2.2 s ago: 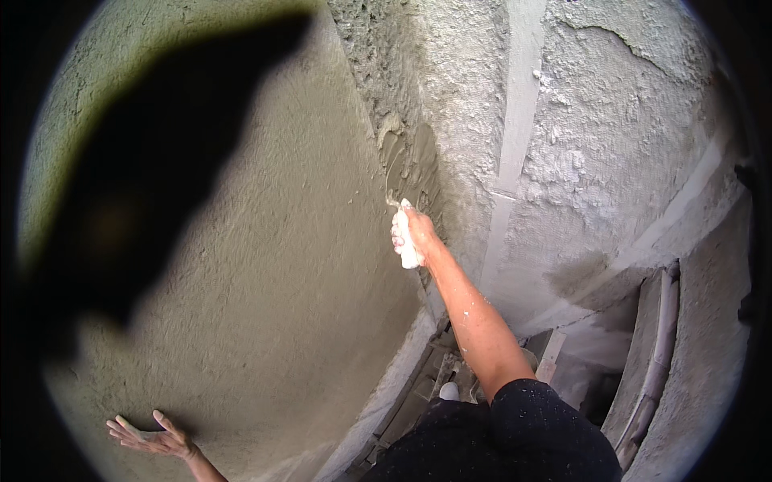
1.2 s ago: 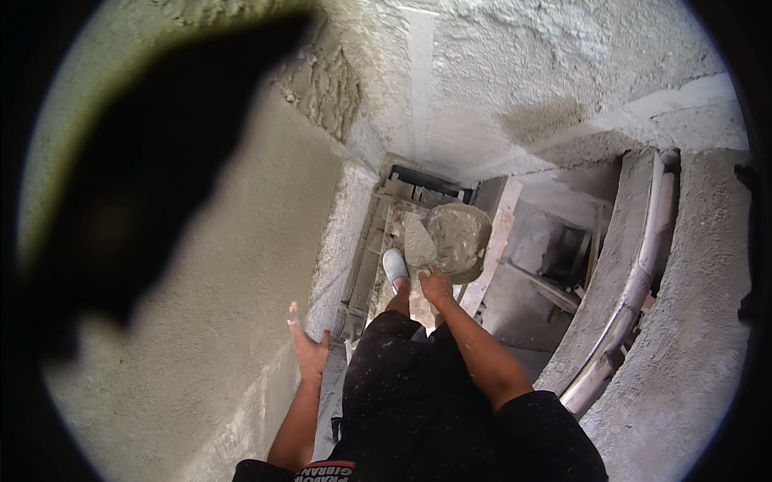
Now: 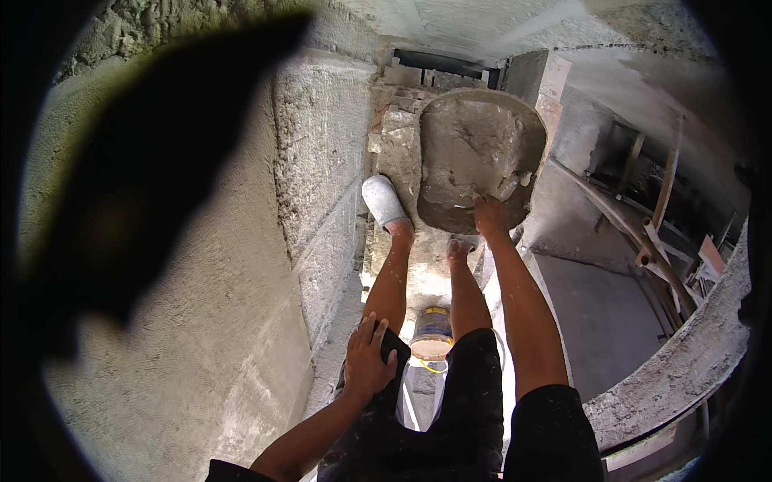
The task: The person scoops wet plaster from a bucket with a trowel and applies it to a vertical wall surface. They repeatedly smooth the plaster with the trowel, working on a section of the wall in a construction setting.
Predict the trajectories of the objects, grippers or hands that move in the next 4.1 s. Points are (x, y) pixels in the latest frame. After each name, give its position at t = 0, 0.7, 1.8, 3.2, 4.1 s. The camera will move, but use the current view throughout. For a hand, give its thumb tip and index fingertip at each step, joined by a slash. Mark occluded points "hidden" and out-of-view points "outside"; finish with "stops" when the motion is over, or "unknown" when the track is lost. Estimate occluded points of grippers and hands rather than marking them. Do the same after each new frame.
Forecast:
pointed trowel with pale handle: (475, 193) (461, 185) (478, 190) (499, 192) (464, 196)
left hand: (393, 353)/(384, 321) (388, 349)/(379, 316) (404, 353)/(399, 317) unknown
right hand: (477, 197)/(479, 200) (465, 196)/(474, 193) (477, 196)/(483, 201) (500, 205)/(502, 205) (460, 209)/(467, 208)

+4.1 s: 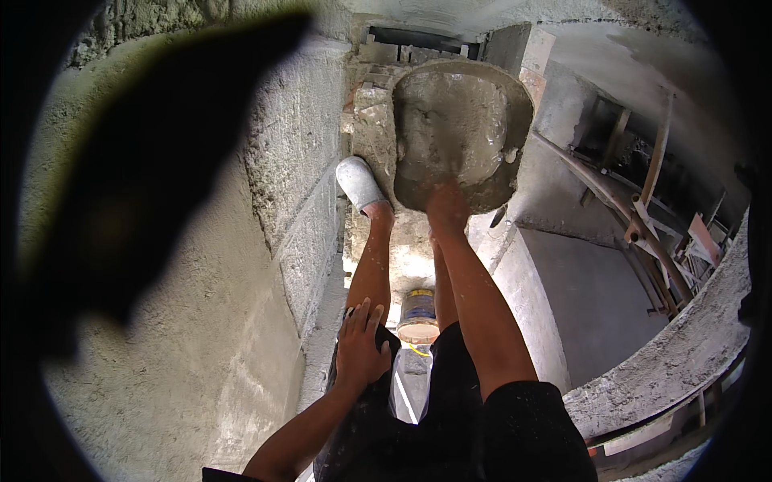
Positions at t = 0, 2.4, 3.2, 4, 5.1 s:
pointed trowel with pale handle: (445, 175) (436, 152) hidden (210, 167) (424, 137)
left hand: (386, 345)/(378, 305) (384, 345)/(376, 306) (306, 333)/(277, 311) (334, 357)/(312, 332) (369, 349)/(356, 319)
right hand: (441, 188)/(449, 187) (431, 159)/(433, 166) unknown

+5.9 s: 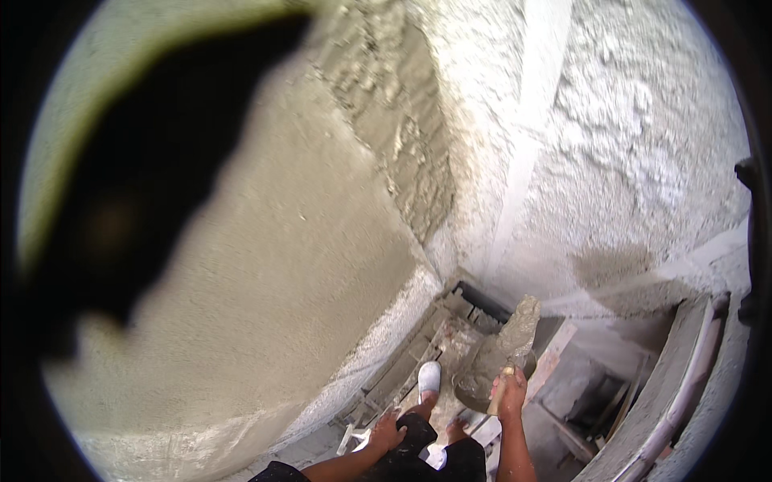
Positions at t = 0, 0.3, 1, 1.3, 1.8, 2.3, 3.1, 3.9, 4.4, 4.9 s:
pointed trowel with pale handle: (513, 352) (502, 136) (365, 259) (341, 93) (337, 99) (366, 136) outside (279, 86) (408, 56) (347, 52)
left hand: (406, 428)/(395, 410) (347, 425)/(334, 411) (210, 410)/(189, 396) (81, 389)/(63, 390) (79, 373)/(61, 378) stops
right hand: (505, 373)/(503, 370) (445, 172)/(475, 159) (354, 297)/(377, 280) (343, 140)/(352, 130) (343, 120)/(342, 130) (377, 150)/(356, 163) (325, 1)/(333, 18) (299, 83)/(299, 111) (417, 53)/(400, 71) (355, 60)/(350, 82)

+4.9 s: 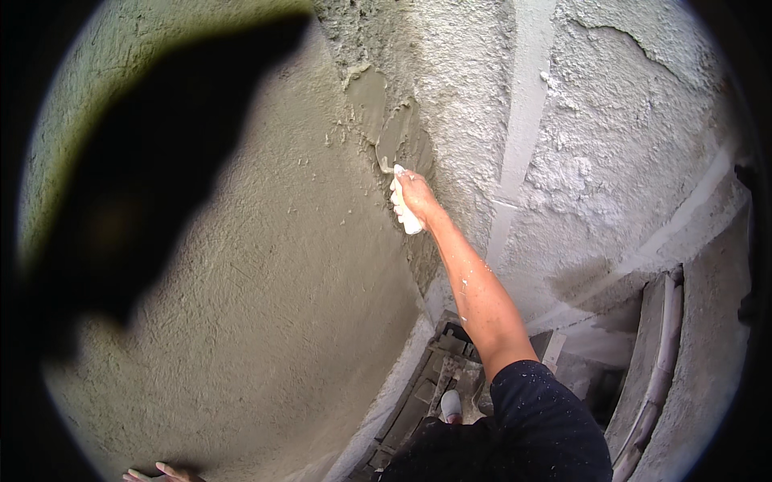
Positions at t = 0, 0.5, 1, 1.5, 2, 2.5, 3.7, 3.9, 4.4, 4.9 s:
pointed trowel with pale handle: (391, 164) (403, 136) (453, 316) (514, 398) (431, 302) (389, 254) (517, 361) (523, 386) (504, 397) (498, 410)
left hand: (158, 463)/(129, 472) (152, 461)/(127, 469) (343, 431)/(314, 418) (455, 457)/(445, 444) (420, 458)/(403, 452) (406, 473)/(393, 473) (430, 439)/(418, 438) (455, 452)/(446, 439) (464, 467)/(461, 456) (461, 468)/(460, 457)
right hand: (398, 171)/(395, 187) (407, 136)/(400, 155) (462, 338)/(463, 330) (510, 409)/(516, 403) (430, 317)/(428, 318) (381, 259)/(384, 263) (513, 381)/(513, 378) (517, 401)/(525, 391) (502, 400)/(505, 401) (494, 414)/(495, 418)

